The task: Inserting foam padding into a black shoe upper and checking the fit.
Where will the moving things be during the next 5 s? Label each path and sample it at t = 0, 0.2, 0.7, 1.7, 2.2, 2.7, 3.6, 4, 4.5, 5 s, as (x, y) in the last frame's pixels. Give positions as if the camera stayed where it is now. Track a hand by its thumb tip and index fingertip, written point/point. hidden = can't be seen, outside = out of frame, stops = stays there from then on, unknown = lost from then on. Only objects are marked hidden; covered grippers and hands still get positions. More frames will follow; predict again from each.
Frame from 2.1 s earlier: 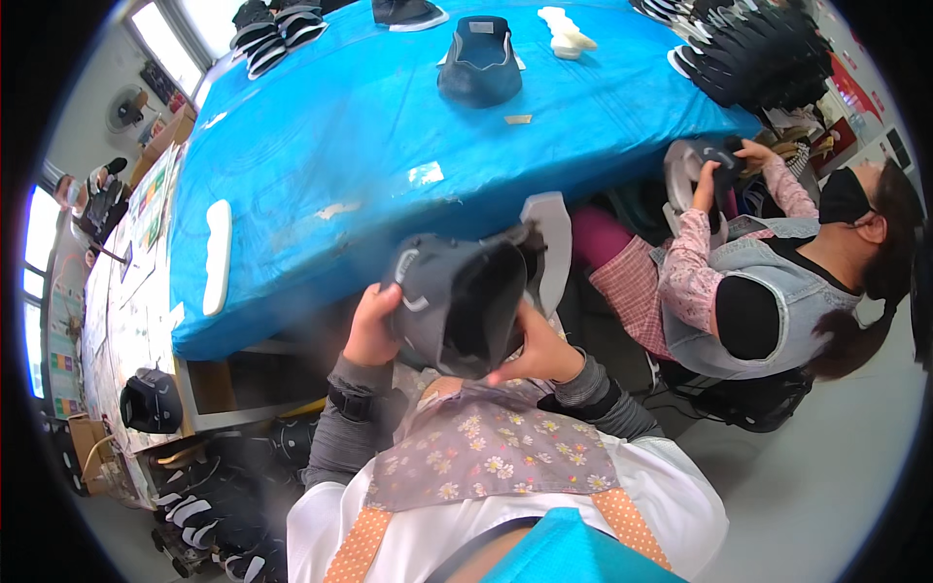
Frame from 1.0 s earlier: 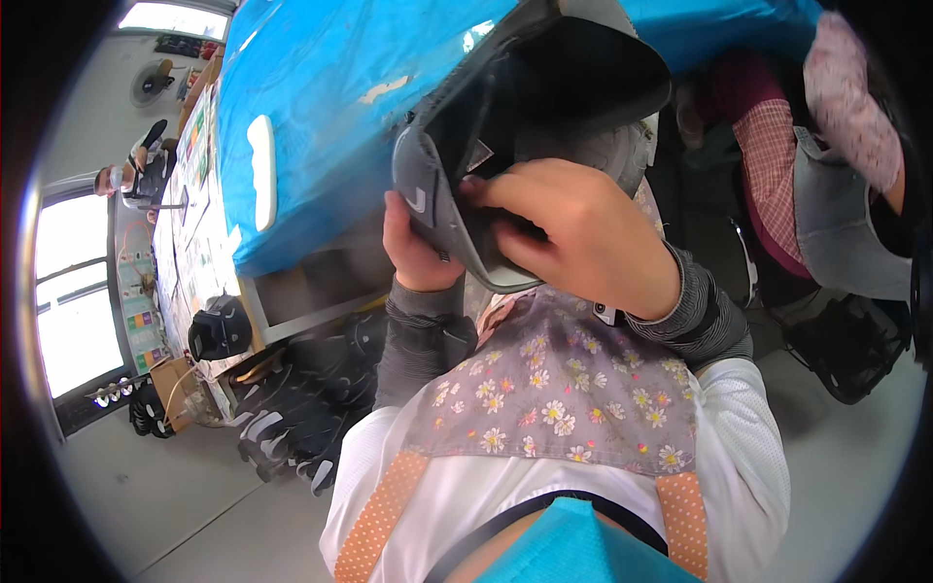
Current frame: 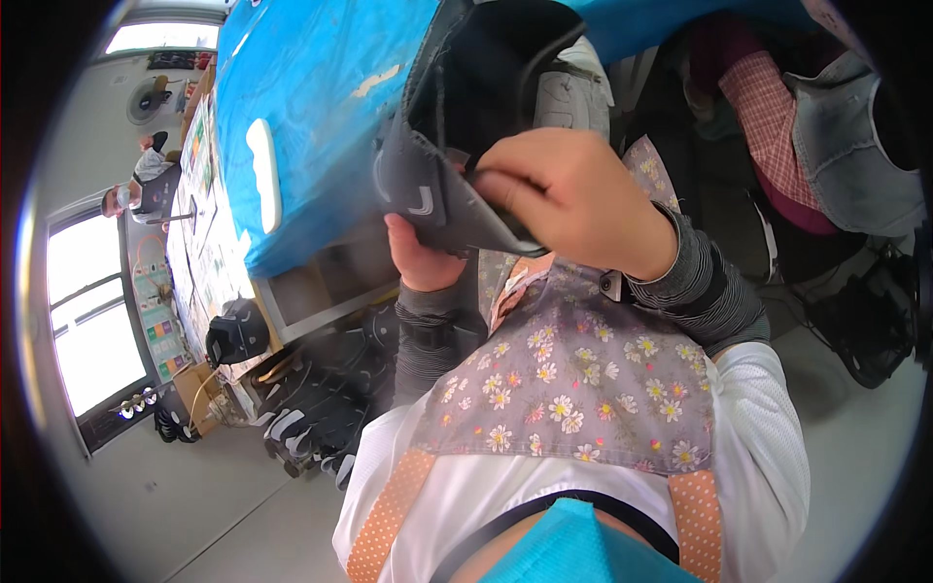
black shoe upper: (466, 124) (430, 124) (539, 141) (605, 235) (606, 206) (602, 211) (599, 215) (598, 218) (594, 219) (587, 161)
left hand: (354, 225)/(415, 159) (352, 218)/(379, 160) (430, 234)/(494, 181) (550, 206)/(569, 168) (554, 198)/(565, 163) (542, 204)/(557, 161) (559, 193)/(569, 158) (555, 193)/(563, 159) (559, 192)/(566, 161) (544, 164)/(519, 132)
right hand: (499, 185)/(494, 181) (662, 38)/(646, 77) (550, 239)/(541, 223) (575, 214)/(573, 225) (591, 259)/(586, 227) (589, 262)/(597, 260) (594, 270)/(591, 264) (590, 266)/(594, 255) (588, 281)/(584, 263) (566, 204)/(591, 213)

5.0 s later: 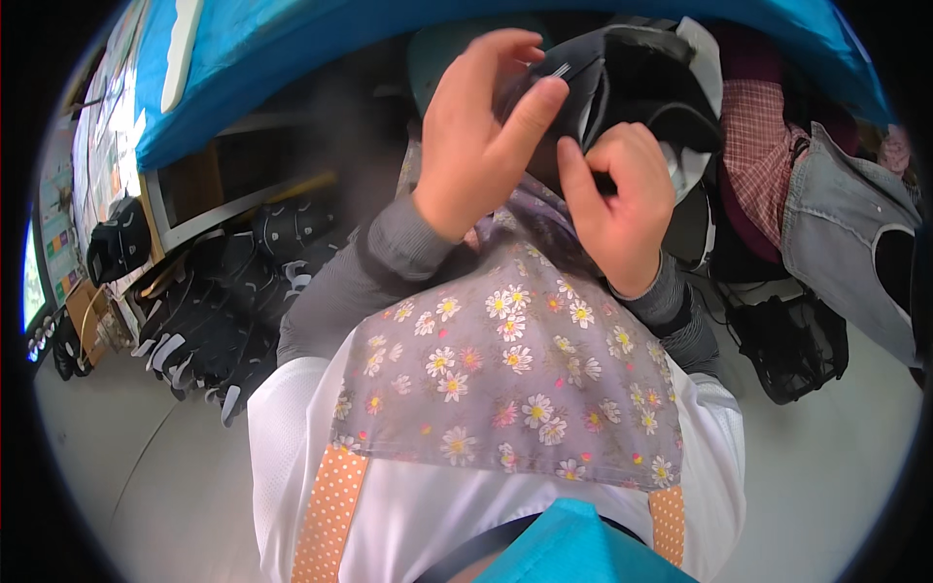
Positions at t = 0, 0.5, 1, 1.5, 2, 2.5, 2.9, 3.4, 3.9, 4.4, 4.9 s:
black shoe upper: (612, 109) (561, 189) (546, 199) (532, 204) (538, 207) (530, 211) (532, 207) (531, 204) (538, 204) stops
left hand: (558, 90)/(534, 42) (522, 163)/(528, 105) (495, 165)/(516, 109) (490, 170)/(515, 111) (508, 165)/(528, 121) (491, 173)/(506, 123) (497, 166)/(514, 128) (497, 165)/(506, 131) (508, 154)/(511, 126) (510, 156)/(557, 115) (493, 161)/(528, 112)
right hand: (564, 146)/(594, 168) (584, 172)/(572, 151) (560, 161)/(557, 147) (530, 168)/(548, 164) (534, 157)/(554, 155) (516, 178)/(542, 174) (523, 159)/(555, 161) (535, 175)/(551, 170) (537, 151)/(558, 151) (543, 183)/(553, 177) (552, 181)/(560, 173)

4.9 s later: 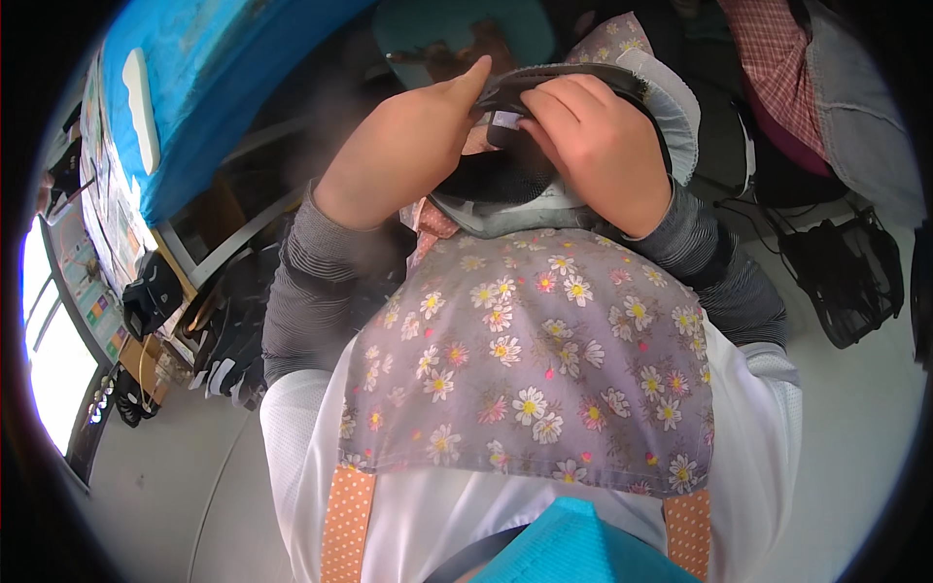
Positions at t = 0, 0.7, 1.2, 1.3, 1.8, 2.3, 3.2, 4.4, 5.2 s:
black shoe upper: (536, 160) (554, 116) (521, 158) (522, 159) (530, 163) (523, 159) (537, 156) (539, 152) (539, 142)
left hand: (469, 119)/(492, 57) (460, 118)/(478, 51) (466, 116)/(487, 60) (469, 113)/(491, 59) (472, 111)/(482, 83) (482, 110)/(505, 81) (517, 114)/(539, 76) (529, 100)/(553, 67) (514, 94)/(494, 68)
right hand: (539, 126)/(545, 115) (508, 165)/(510, 158) (516, 127)/(531, 122) (518, 125)/(530, 121) (514, 104)/(537, 104) (528, 133)/(544, 131) (554, 119)/(570, 119) (583, 91)/(610, 91) (583, 69)/(629, 82)

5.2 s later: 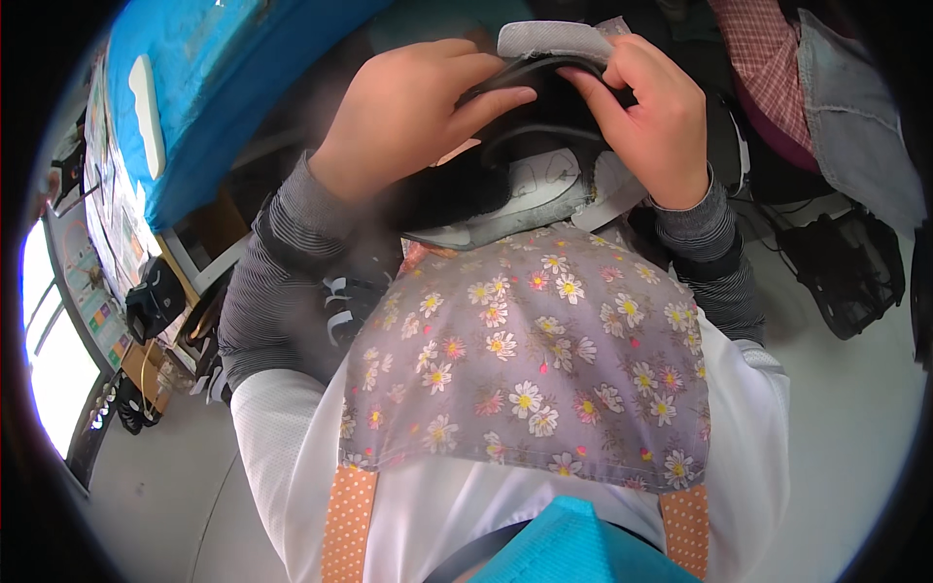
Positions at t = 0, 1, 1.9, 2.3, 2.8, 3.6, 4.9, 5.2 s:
black shoe upper: (536, 143) outside (276, 227) (381, 222) (350, 219) (355, 221) (364, 202) (363, 201)
left hand: (511, 98)/(492, 73) outside (309, 318)/(301, 293) (360, 195)/(349, 187) (388, 194)/(384, 184) (422, 196)/(418, 190) (388, 156)/(376, 159) (392, 151)/(379, 158)

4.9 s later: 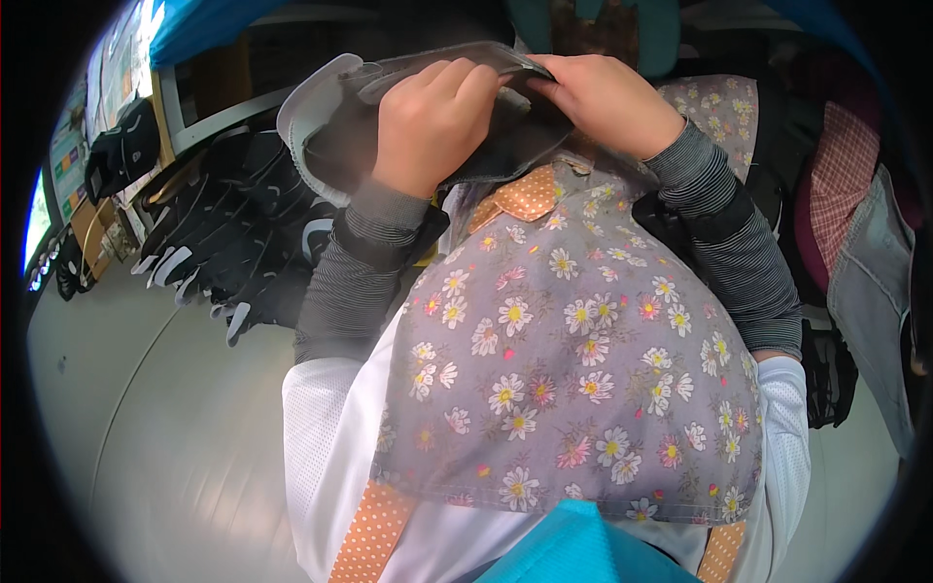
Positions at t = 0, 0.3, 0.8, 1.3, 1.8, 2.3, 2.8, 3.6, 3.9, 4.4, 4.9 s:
black shoe upper: (437, 114) (436, 112) (450, 114) (458, 116) (465, 112) (454, 114) (454, 112) (457, 110) (456, 109) (453, 113) (452, 118)
left hand: (497, 79)/(487, 76) (504, 77)/(488, 76) (504, 67)/(474, 72) (489, 68)/(482, 61) (483, 87)/(451, 82) (467, 68)/(440, 68) (458, 65)/(440, 58) (453, 59)/(444, 56) (453, 59)/(445, 56) (460, 62)/(439, 58) (445, 59)/(413, 47)
right hand: (533, 82)/(521, 58) (543, 81)/(507, 35) (517, 84)/(501, 63) (516, 74)/(492, 51) (508, 54)/(521, 53) (520, 60)/(533, 58) (525, 61)/(503, 39) (510, 59)/(493, 37) (506, 61)/(487, 46) (473, 66)/(465, 46) (468, 73)/(473, 55)

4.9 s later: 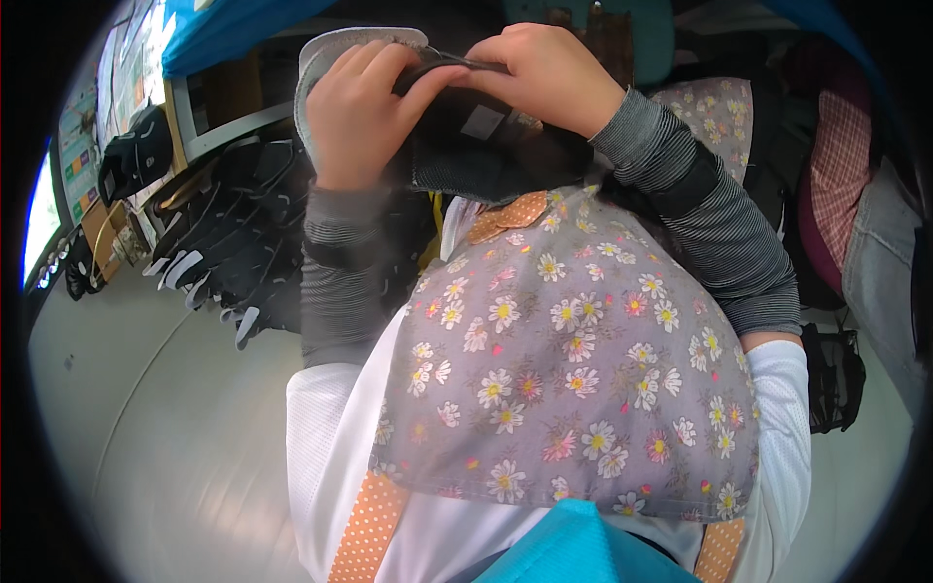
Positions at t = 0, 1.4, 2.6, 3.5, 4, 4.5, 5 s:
black shoe upper: (452, 124) (439, 110) (409, 90) (448, 132) (450, 140) (451, 129) (439, 124)
left hand: (443, 67)/(412, 57) (367, 66)/(336, 57) (387, 116)/(391, 87) (428, 169)/(436, 97) (433, 160)/(450, 130) (432, 168)/(445, 102) (425, 175)/(438, 138)
right hand: (466, 80)/(471, 63) (466, 79)/(468, 51) outside (516, 106)/(503, 91) (527, 120)/(513, 94) (460, 107)/(449, 92) (465, 117)/(463, 97)

